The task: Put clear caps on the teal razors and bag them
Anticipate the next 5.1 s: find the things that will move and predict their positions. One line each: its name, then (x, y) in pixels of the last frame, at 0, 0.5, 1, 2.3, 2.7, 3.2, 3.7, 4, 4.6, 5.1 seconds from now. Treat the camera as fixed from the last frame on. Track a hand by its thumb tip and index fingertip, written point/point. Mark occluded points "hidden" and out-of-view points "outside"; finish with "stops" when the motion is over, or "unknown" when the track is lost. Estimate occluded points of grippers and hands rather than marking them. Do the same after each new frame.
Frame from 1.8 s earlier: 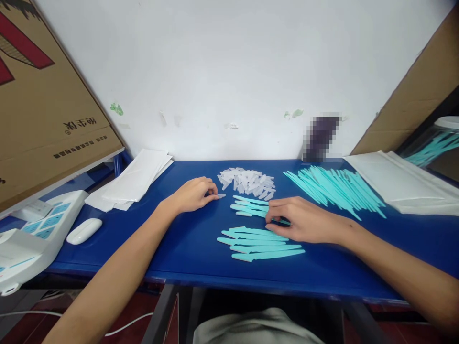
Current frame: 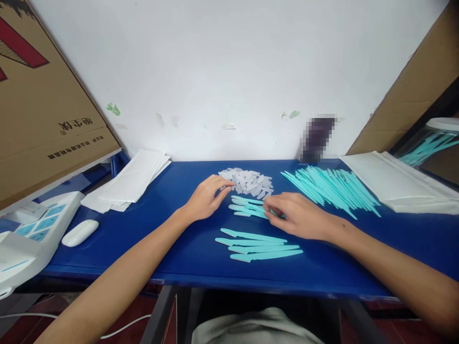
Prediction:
teal razor: (252, 236) (251, 236) (255, 234) (254, 194) (256, 198) hidden hidden hidden hidden hidden
teal razor: (250, 243) (250, 243) (250, 243) (250, 243) (250, 243) (250, 243) (248, 240) (249, 236) (253, 206) (255, 189)
clear razor cap: hidden (227, 193) (220, 194) (235, 189) (241, 196) hidden hidden hidden hidden hidden
clear razor cap: hidden hidden hidden hidden hidden hidden hidden (225, 183) (212, 189) (230, 186)
left hand: (231, 190)/(236, 188) (224, 196)/(226, 196) (219, 195)/(222, 195) (227, 189)/(232, 186) (236, 194)/(238, 190) (238, 208)/(243, 201) (222, 190)/(232, 184) (220, 194)/(231, 190) (206, 192)/(208, 193) (222, 185)/(225, 186)
right hand: (270, 214)/(274, 219) (264, 237)/(270, 237) (269, 233)/(269, 234) (272, 198)/(276, 204) (270, 201)/(273, 207) (268, 220)/(269, 213) (270, 239)/(268, 242) (266, 232)/(265, 237) (266, 210)/(267, 214) (272, 193)/(272, 197)

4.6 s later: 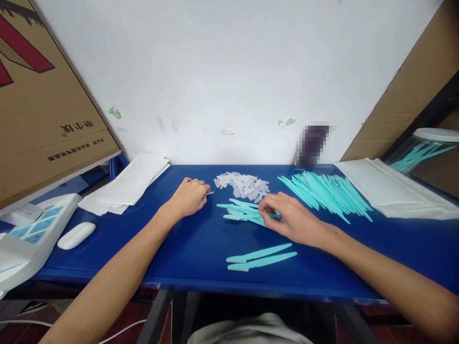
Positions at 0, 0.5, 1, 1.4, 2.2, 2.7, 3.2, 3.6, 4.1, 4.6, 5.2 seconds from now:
teal razor: (250, 210) (252, 193) (252, 198) hidden hidden hidden hidden hidden hidden hidden hidden
teal razor: (259, 253) (259, 253) (259, 253) (259, 253) (255, 255) (258, 239) (254, 232) (253, 200) (250, 202) hidden hidden
clear razor cap: (210, 193) (228, 189) (235, 195) hidden hidden hidden hidden hidden hidden hidden hidden
clear razor cap: hidden hidden hidden hidden (220, 193) (220, 196) (230, 192) (233, 193) (237, 198) hidden hidden
left hand: (204, 195)/(206, 196) (220, 189)/(222, 190) (229, 194)/(232, 195) (223, 193)/(230, 186) (218, 195)/(226, 190) (219, 196)/(220, 198) (227, 196)/(231, 193) (224, 193)/(231, 192) (231, 198)/(237, 199) (217, 192)/(223, 187) (214, 194)/(225, 194)
right hand: (263, 214)/(263, 218) (269, 197)/(268, 201) (267, 199)/(266, 203) (263, 210)/(263, 215) (264, 245)/(268, 245) (268, 242)/(275, 244) (270, 232)/(276, 241) (269, 206)/(271, 210) (264, 205)/(266, 209) (259, 218)/(263, 223) (267, 261)/(267, 258)

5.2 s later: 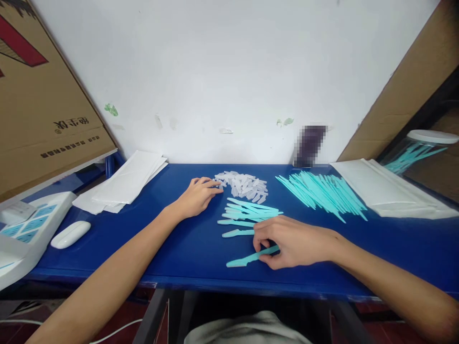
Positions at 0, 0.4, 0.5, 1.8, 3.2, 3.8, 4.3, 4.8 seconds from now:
teal razor: (257, 255) (251, 206) (251, 204) (252, 195) hidden hidden hidden hidden
clear razor cap: (221, 188) (218, 194) (217, 195) (234, 193) hidden hidden hidden hidden
bundle of capped teal razors: (248, 215) (248, 215) (248, 215) (248, 215) (249, 223) (247, 219) (262, 190) (298, 178)
left hand: (213, 193)/(223, 193) (216, 195)/(222, 195) (217, 195)/(219, 196) (230, 192)/(238, 181) (243, 240)/(249, 212) (239, 221)/(248, 219) (254, 180)/(264, 167) (308, 147)/(313, 148)
right hand: (264, 259)/(264, 257) (257, 220)/(258, 225) (261, 209)/(260, 214) (267, 199)/(261, 196) (263, 237)/(260, 213) (253, 225)/(254, 218) (242, 207)/(247, 208) (247, 194)/(261, 196)

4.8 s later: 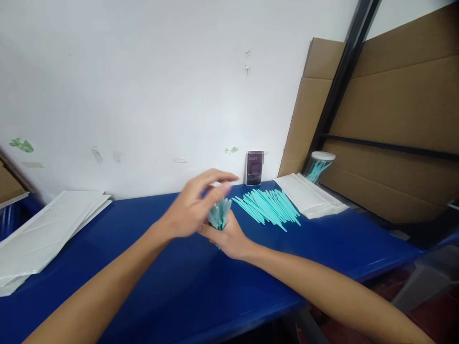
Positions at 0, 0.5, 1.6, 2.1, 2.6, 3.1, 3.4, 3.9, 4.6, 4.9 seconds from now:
bundle of capped teal razors: (219, 216) (210, 221) (175, 251) (159, 214) (216, 201) hidden hidden hidden hidden hidden
white packaging bag: (47, 232) (30, 240) (76, 248) (117, 257) (185, 244) (289, 200) (310, 191) (311, 196) stops
left hand: (232, 183)/(240, 181) (96, 201)/(74, 206) (79, 235)/(99, 224) (118, 240)/(140, 214) (185, 236)/(199, 217) (348, 312)/outside (293, 293)/(307, 313) (158, 209)/(158, 216) stops
right hand: (195, 228)/(210, 227) (192, 233)/(212, 239) (182, 251)/(191, 247) (160, 211)/(148, 209) (183, 202)/(204, 191) unknown

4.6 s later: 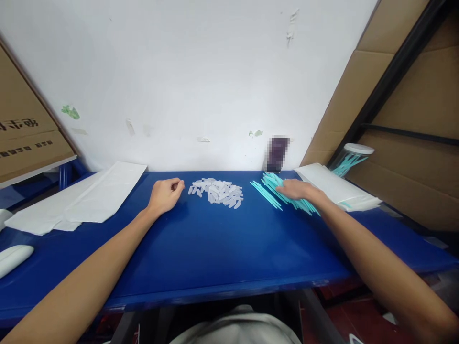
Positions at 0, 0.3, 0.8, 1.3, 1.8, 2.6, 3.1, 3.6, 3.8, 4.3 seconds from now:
bunch of uncapped teal razors: (281, 187) (275, 186) (214, 227) (224, 228) stops
small bunch of teal razors: hidden hidden hidden hidden hidden (272, 185) (238, 198) (232, 201) (261, 178) hidden
left hand: (183, 182)/(183, 191) (181, 181)/(182, 189) (209, 210)/(215, 205) (216, 242)/(223, 213) (217, 228)/(223, 206) (208, 201)/(204, 210) (187, 180)/(189, 189) (191, 184)/(192, 195) (195, 187)/(195, 197) (217, 215)/(225, 206)
right hand: (276, 188)/(283, 191) (269, 191)/(276, 194) (220, 238)/(228, 222) (228, 222)/(230, 217) (229, 223)/(235, 221) (270, 191)/(280, 193) (243, 208)/(250, 212) (239, 204)/(244, 208) (262, 184)/(267, 188) (244, 206)/(250, 208)

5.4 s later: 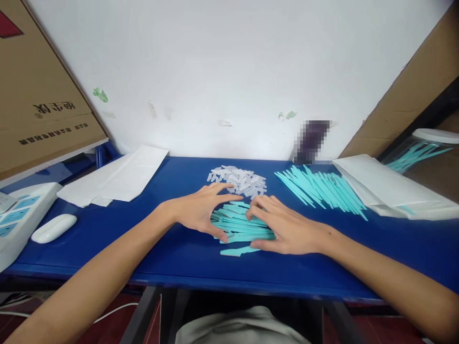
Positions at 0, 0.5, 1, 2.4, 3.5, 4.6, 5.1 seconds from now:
bunch of uncapped teal razors: (240, 224) (236, 228) (236, 228) (239, 234) (241, 234) (246, 234) (246, 234)
left hand: (225, 243)/(244, 197) (226, 234)/(239, 194) (211, 213)/(187, 211) (222, 231)/(200, 218) (221, 222)/(203, 209) (222, 209)/(217, 212) (223, 213)/(218, 214)
right hand: (251, 245)/(249, 224) (250, 244)/(253, 244) (251, 236)/(250, 238) (252, 234)/(244, 233) (252, 230)/(244, 230) (251, 215)/(250, 203) (253, 213)/(252, 206)

